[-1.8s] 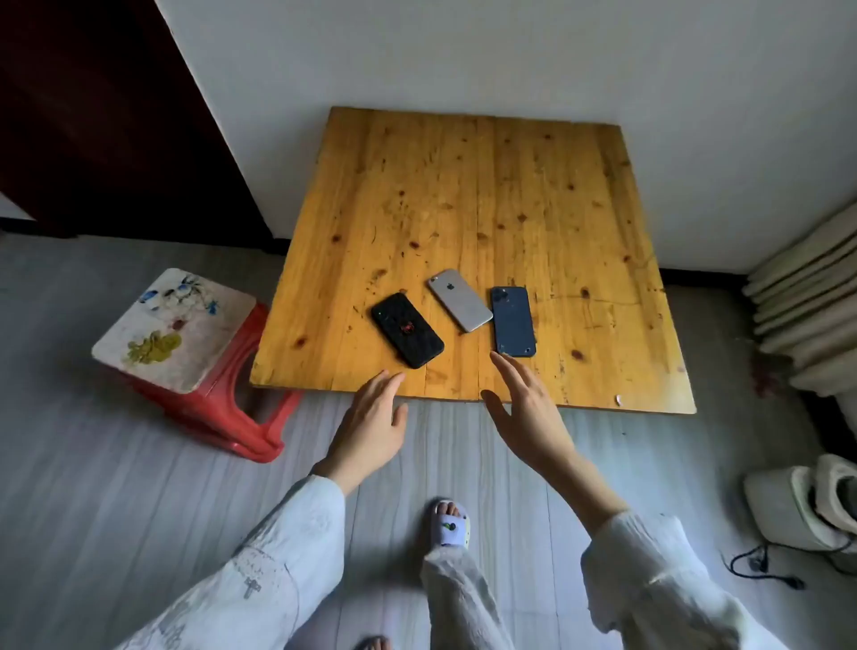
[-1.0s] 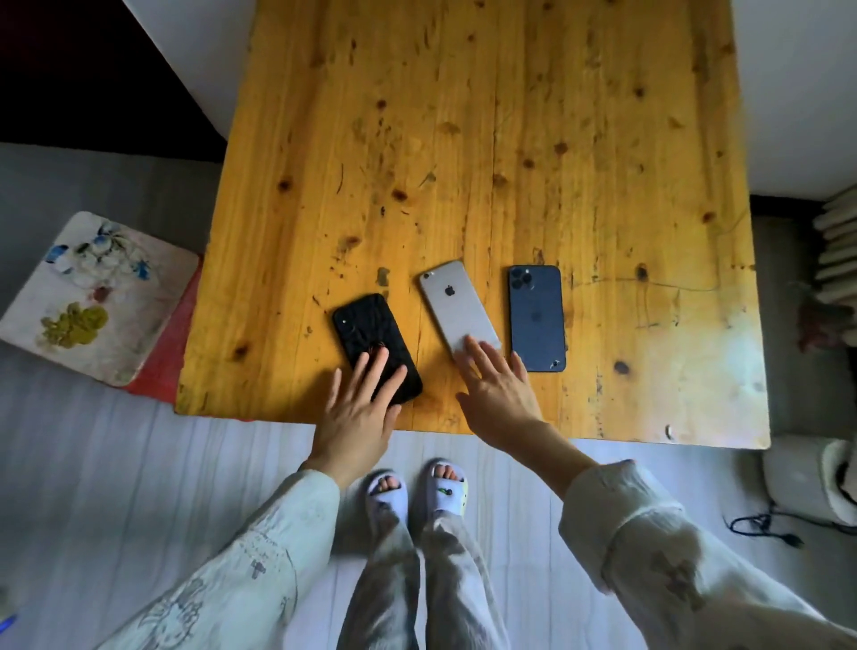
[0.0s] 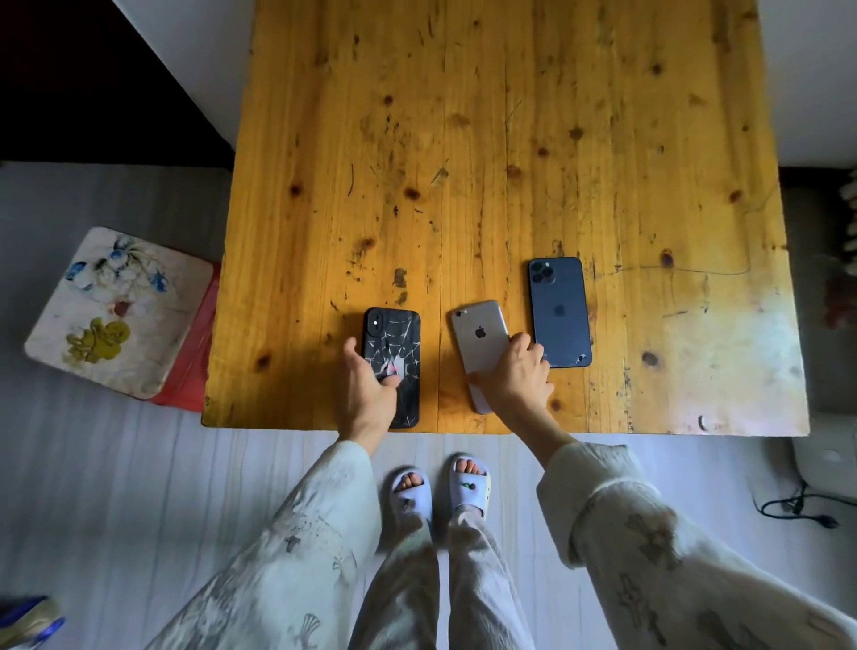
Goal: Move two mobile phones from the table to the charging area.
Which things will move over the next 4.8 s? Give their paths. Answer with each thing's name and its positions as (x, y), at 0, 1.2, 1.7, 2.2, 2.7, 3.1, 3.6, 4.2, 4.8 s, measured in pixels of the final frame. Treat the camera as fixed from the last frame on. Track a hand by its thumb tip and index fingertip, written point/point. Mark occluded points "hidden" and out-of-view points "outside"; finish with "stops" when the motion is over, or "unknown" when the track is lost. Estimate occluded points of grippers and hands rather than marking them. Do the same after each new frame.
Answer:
black phone with red emblem: (392, 366) outside hidden hidden hidden hidden hidden outside outside
silver iPhone: (483, 355) hidden hidden hidden hidden hidden hidden hidden outside
left hand: (396, 379)/(356, 337) outside unknown

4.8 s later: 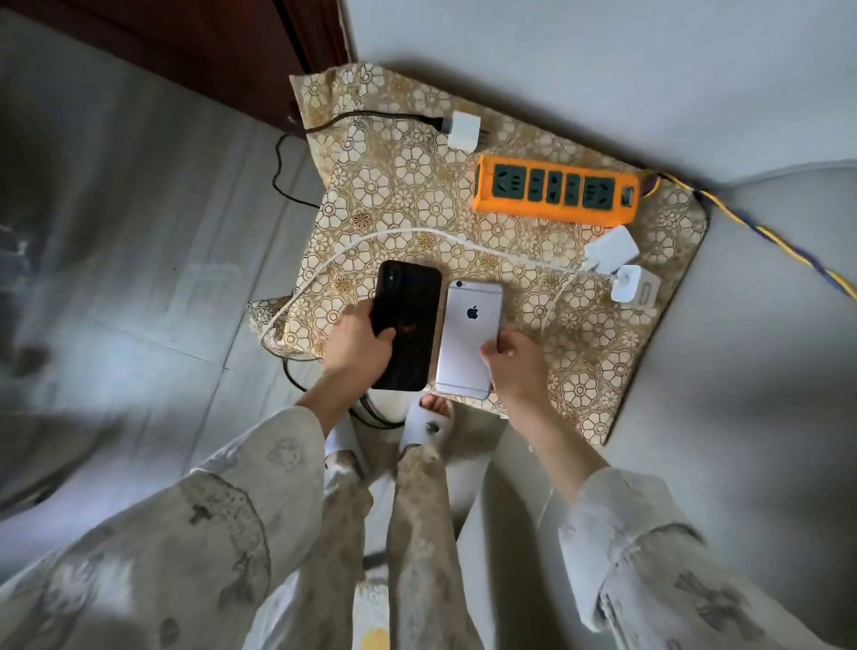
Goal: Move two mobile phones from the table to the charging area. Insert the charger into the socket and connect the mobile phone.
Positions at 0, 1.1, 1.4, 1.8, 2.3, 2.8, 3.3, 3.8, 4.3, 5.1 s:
white charger plug with black lead: (463, 131) (449, 136) (509, 121) (526, 166) (523, 176) stops
black multi-head charging cable: (288, 197) (288, 197) (313, 176) (310, 185) (312, 182) (313, 180) (313, 180) (313, 180) (295, 244) (173, 294)
left hand: (387, 327)/(378, 305) (416, 357)/(361, 258) (416, 356)/(360, 257) (415, 357)/(363, 258) (415, 357)/(363, 258) (416, 357)/(360, 256) (415, 355)/(364, 259) (379, 309)/(369, 273) (297, 298)/(296, 234) (2, 227)/(52, 210)
right hand: (485, 343)/(477, 343) (453, 136)/(455, 116) (495, 111)/(499, 104) (528, 171)/(523, 138) (524, 188)/(525, 146) (522, 197)/(518, 156) (518, 195)/(521, 147) (367, 189)/(372, 116) (316, 201)/(297, 197) (72, 443)/(57, 451)

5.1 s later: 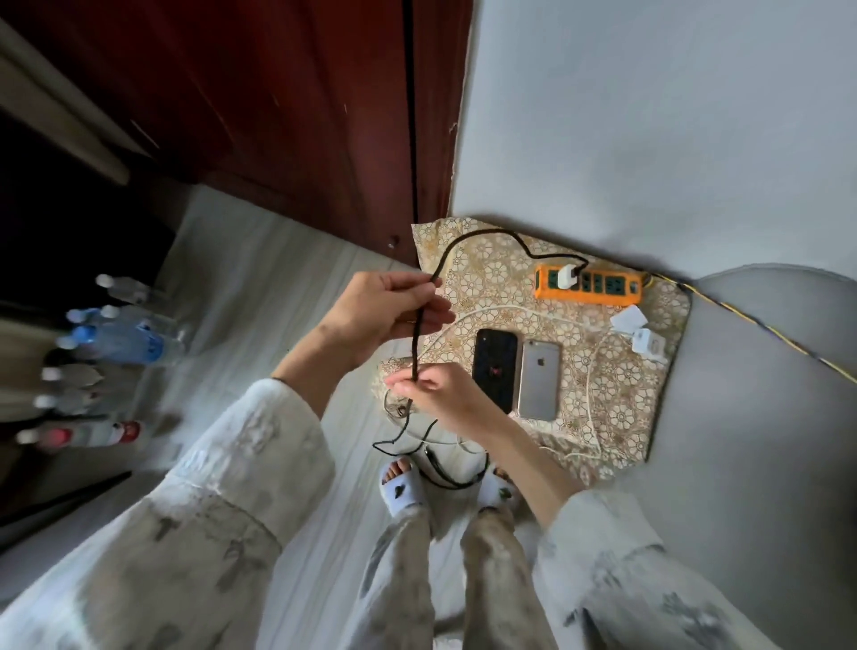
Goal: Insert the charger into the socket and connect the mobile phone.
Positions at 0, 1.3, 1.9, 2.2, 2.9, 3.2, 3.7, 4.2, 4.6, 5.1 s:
black multi-head charging cable: (418, 328) (585, 90) outside outside outside outside (507, 7) outside (480, 38) (453, 227)
left hand: (430, 289)/(443, 284) outside outside unknown
right hand: (400, 384)/(386, 391) (626, 91)/(596, 93) outside/(524, 15) (565, 201)/(541, 216) (615, 129)/(603, 158) (674, 80)/(630, 99) outside (679, 60)/(649, 89) (661, 25)/(644, 27) outside

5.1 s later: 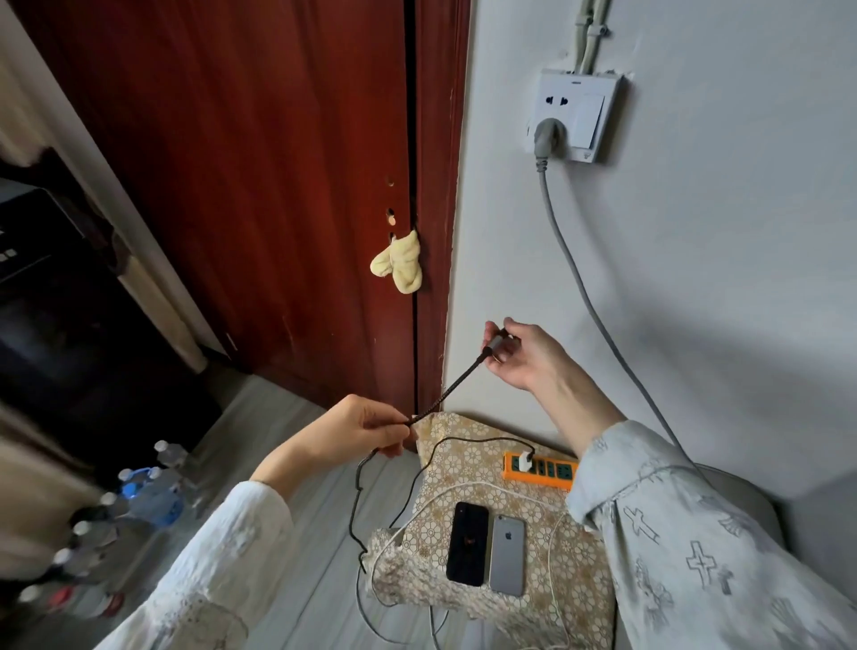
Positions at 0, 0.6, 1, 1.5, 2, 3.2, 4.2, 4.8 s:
black phone with red emblem: (467, 543) (467, 543) (467, 543) (467, 543) (467, 543) (458, 533) (449, 523) (452, 530)
black multi-head charging cable: (418, 418) (426, 450) (401, 456) (419, 471) (416, 502) (369, 585) (371, 571) (368, 597)
left hand: (410, 426)/(419, 434) (399, 346)/(407, 346) (415, 379)/(413, 383) (406, 385)/(414, 389) (426, 419)/(432, 420) (408, 559)/(414, 560) (415, 548)/(416, 556) (387, 598)/(385, 602)
right hand: (497, 325)/(497, 326) (403, 422)/(396, 421) (436, 347)/(430, 354) (426, 350)/(434, 363) (417, 378)/(423, 389) (444, 521)/(461, 530) (437, 509)/(445, 523) (436, 520)/(450, 529)

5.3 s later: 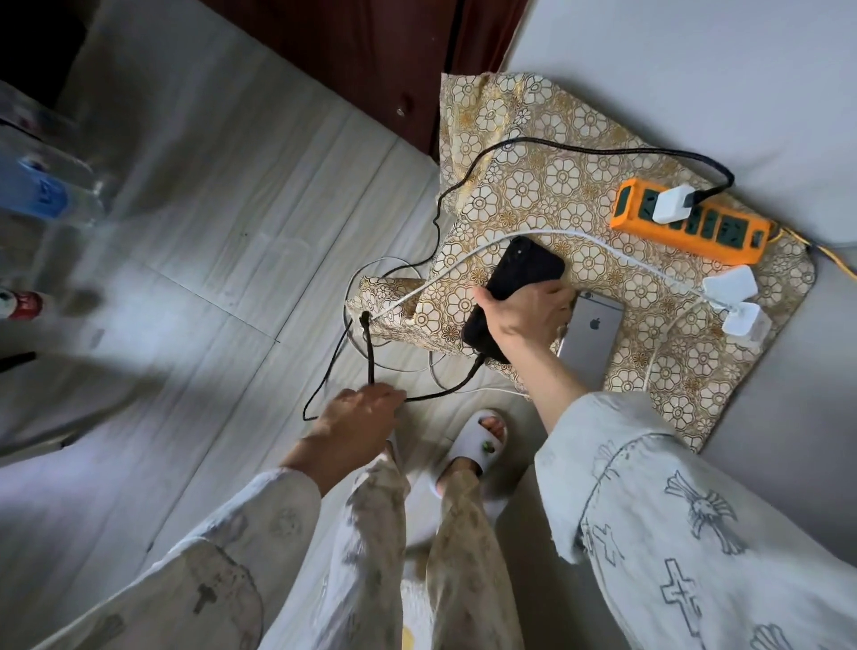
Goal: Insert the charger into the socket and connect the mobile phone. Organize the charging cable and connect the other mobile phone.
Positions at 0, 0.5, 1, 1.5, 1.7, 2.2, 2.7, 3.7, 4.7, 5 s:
black multi-head charging cable: (362, 369) (374, 353) stops
white charger plug with white lead: (746, 323) (746, 323) (738, 320) (738, 221) (725, 214) (714, 212) stops
white charging cable: (407, 295) (407, 295) (407, 295) (419, 276) (412, 281) (407, 281) (409, 282) (399, 300) (411, 319) (362, 244)
left hand: (385, 427)/(402, 398) (489, 353)/(514, 303) (522, 350)/(529, 292) (531, 337)/(532, 282) (522, 341)/(530, 282) (518, 346)/(530, 281) (517, 342)/(531, 279) (349, 372)/(365, 343) (356, 366)/(356, 372) (353, 284)/(382, 312)
right hand: (472, 284)/(563, 284) (675, 292)/(687, 282) (758, 329)/(760, 304) (722, 236)/(745, 194) (716, 237)/(736, 188) (707, 229)/(712, 190) (703, 233)/(713, 188) (432, 244)/(434, 255) (496, 233)/(481, 247) (491, 390)/(458, 315)

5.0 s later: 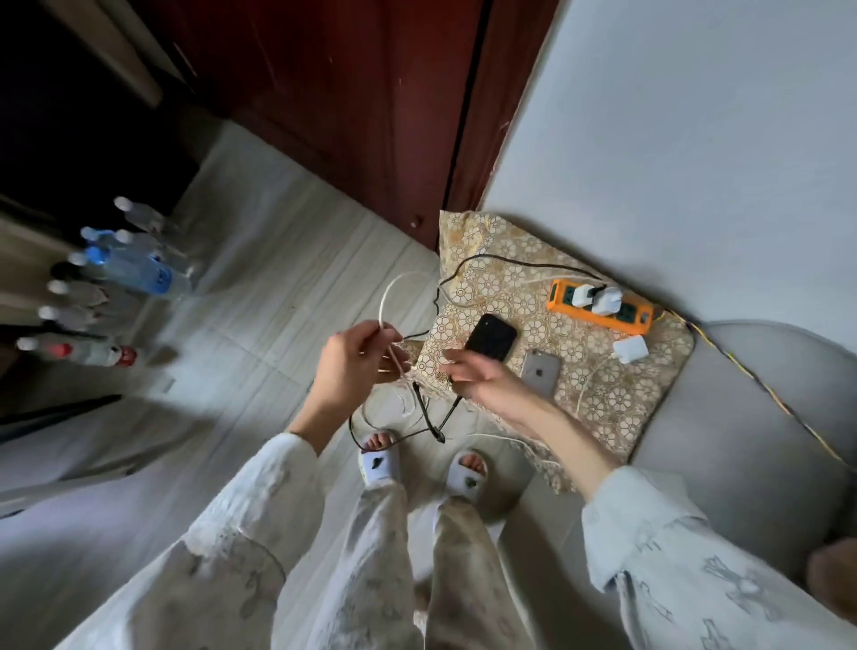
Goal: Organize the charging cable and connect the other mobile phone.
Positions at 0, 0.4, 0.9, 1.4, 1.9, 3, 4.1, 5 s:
white charging cable: (386, 315) (504, 281) (534, 219) (404, 71) (403, 238) (454, 317) (412, 266) (420, 361)
left hand: (388, 334)/(400, 344) (453, 228)/(489, 244) (498, 354)/(522, 385) outside (304, 143)/(295, 179) (512, 271)/(524, 271) (446, 288)/(456, 340) (442, 352)/(457, 352)
right hand: (451, 389)/(437, 353) (509, 344)/(492, 352) (853, 46)/(780, 120) (532, 366)/(541, 395) (664, 233)/(620, 254) (615, 298)/(586, 276) (644, 331)/(623, 344) (550, 382)/(546, 378)

